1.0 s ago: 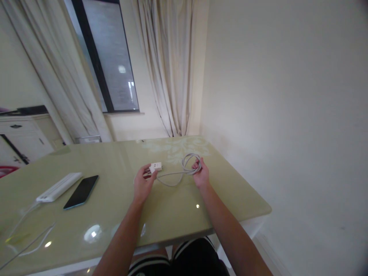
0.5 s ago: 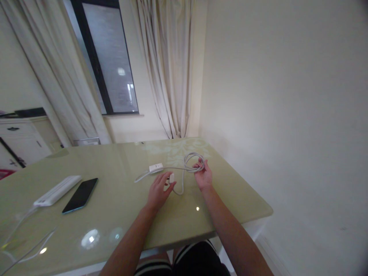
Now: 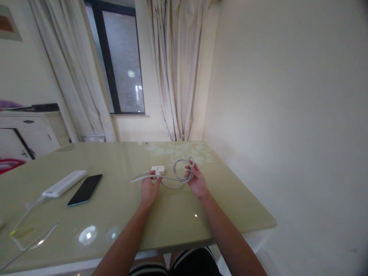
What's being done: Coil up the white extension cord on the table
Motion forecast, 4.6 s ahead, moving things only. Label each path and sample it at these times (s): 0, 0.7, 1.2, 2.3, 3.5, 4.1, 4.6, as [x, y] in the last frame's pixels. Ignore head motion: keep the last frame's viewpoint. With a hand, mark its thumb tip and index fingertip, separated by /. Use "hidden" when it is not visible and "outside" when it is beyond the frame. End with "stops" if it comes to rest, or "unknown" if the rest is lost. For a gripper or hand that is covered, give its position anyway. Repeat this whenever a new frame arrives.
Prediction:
white extension cord: [174, 179] [168, 176] [158, 185] [170, 178] [158, 167] [161, 170] [169, 173]
left hand: [159, 175]/[156, 171] [157, 173]/[161, 172] [137, 171]/[142, 174] [172, 182]/[172, 177] [153, 175]/[157, 173] [161, 176]/[160, 171] [170, 182]/[169, 174]
right hand: [191, 167]/[191, 163] [178, 176]/[184, 174] [195, 165]/[193, 170] [186, 171]/[186, 172] [196, 166]/[191, 166] [191, 168]/[188, 171] [191, 168]/[187, 172]

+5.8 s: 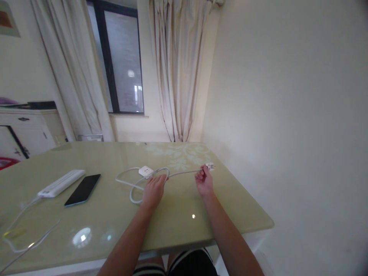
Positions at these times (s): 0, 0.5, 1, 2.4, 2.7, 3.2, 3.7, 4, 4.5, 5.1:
white extension cord: [158, 172] [153, 180] [156, 178] [158, 175] [160, 175] [162, 174] [162, 176] [162, 177] [161, 183] [162, 186]
left hand: [164, 180]/[166, 181] [174, 185]/[175, 185] [169, 182]/[171, 176] [170, 190]/[173, 175] [168, 189]/[173, 172] [166, 183]/[164, 176] [166, 181]/[163, 176] [164, 176]/[163, 175] [153, 178]/[153, 169] [152, 178]/[153, 178]
right hand: [202, 165]/[200, 169] [178, 177]/[176, 177] [179, 177]/[182, 167] [171, 187]/[169, 182] [181, 174]/[179, 173] [186, 171]/[187, 167] [186, 172]/[185, 173] [181, 177]/[181, 177] [185, 172]/[186, 178] [199, 165]/[198, 167]

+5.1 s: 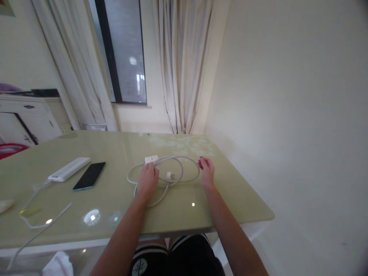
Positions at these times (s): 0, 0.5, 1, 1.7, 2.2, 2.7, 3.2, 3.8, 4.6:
white extension cord: [165, 176] [165, 182] [175, 170] [169, 159] [167, 159] [169, 159] stops
left hand: [155, 169]/[156, 168] [159, 164]/[162, 162] [156, 166]/[156, 166] [155, 166]/[156, 165] [156, 166]/[157, 166] [163, 180]/[165, 163] [170, 181]/[165, 165] [173, 184]/[165, 164] [168, 179]/[163, 172]
right hand: [203, 157]/[201, 159] [170, 166]/[170, 163] [209, 149]/[205, 152] [175, 180]/[174, 179] [174, 182]/[172, 172] [174, 174]/[178, 166] [173, 172]/[179, 172] [175, 171]/[178, 178] [173, 174]/[177, 177]

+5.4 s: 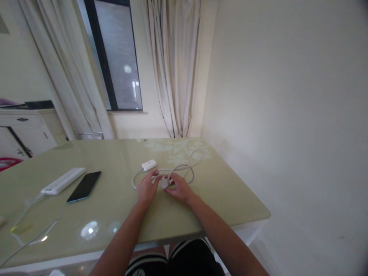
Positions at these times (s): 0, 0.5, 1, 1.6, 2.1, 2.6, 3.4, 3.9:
white extension cord: [173, 171] [184, 189] [180, 176] [182, 179] [175, 168] [169, 172] [183, 168] [180, 176]
left hand: [160, 176]/[158, 171] [173, 185]/[172, 177] [158, 172]/[159, 172] [163, 176]/[158, 171] [170, 169]/[173, 165] [141, 159]/[145, 163] [130, 163]/[135, 161] [171, 170]/[171, 169]
right hand: [165, 191]/[164, 180] [168, 181]/[168, 178] [178, 168]/[177, 166] [196, 150]/[195, 147] [184, 157]/[181, 154] [174, 172]/[170, 176] [215, 153]/[216, 159] [195, 163]/[192, 167]

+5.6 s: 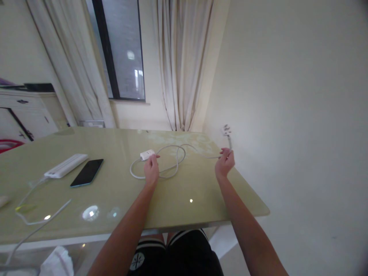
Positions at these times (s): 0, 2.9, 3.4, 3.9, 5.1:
white extension cord: [177, 157] [192, 175] [189, 169] [192, 169] [171, 170]
right hand: [227, 150]/[221, 150] [248, 67]/[262, 64] [206, 123]/[210, 130] [188, 133]/[195, 139] [180, 168]/[180, 168]

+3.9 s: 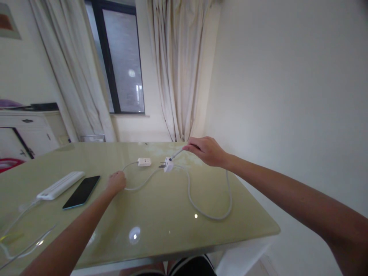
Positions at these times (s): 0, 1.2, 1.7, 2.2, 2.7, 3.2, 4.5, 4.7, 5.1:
white extension cord: [189, 184] [169, 185] [175, 170] [167, 175] [163, 172] [154, 187] [175, 171] [180, 174] [167, 172]
right hand: [183, 147]/[191, 151] [178, 183]/[178, 182] [179, 171]/[189, 175] [184, 163]/[187, 166] [152, 208]/[163, 197] [170, 197]/[179, 192] [200, 140]/[197, 152] [206, 141]/[203, 150] [195, 156]/[195, 156]

